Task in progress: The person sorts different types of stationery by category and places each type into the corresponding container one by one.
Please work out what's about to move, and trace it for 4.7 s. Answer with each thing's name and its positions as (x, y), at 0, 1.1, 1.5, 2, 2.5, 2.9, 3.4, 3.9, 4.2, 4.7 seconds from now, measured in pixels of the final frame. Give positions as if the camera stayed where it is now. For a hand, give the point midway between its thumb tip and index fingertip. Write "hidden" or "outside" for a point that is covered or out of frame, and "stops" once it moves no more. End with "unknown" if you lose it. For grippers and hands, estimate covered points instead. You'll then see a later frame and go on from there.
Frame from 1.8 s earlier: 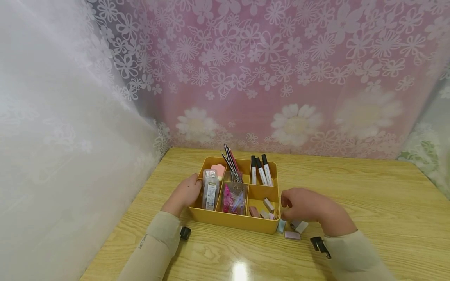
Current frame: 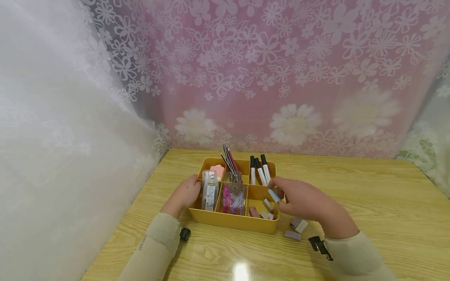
light blue eraser: (274, 196) (265, 205) stops
mauve eraser: (295, 222) (295, 222) (295, 222) hidden hidden hidden (281, 197) (258, 213) stops
right hand: (278, 196) (295, 208) (296, 217) (298, 221) (297, 221) (296, 211) (286, 197) (274, 197) (281, 197) (295, 208)

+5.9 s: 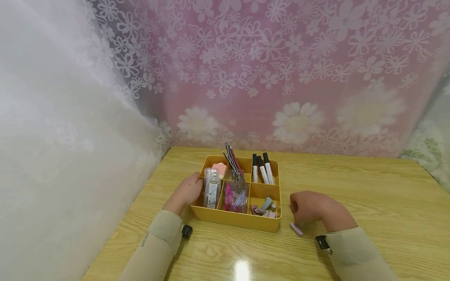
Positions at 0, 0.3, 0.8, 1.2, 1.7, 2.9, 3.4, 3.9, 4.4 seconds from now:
cream eraser: (299, 221) (291, 213) (278, 200) (268, 189) (257, 205) stops
right hand: (301, 215) (299, 205) (293, 190) (276, 189) (279, 189) (295, 223) (296, 219) (293, 195) unknown

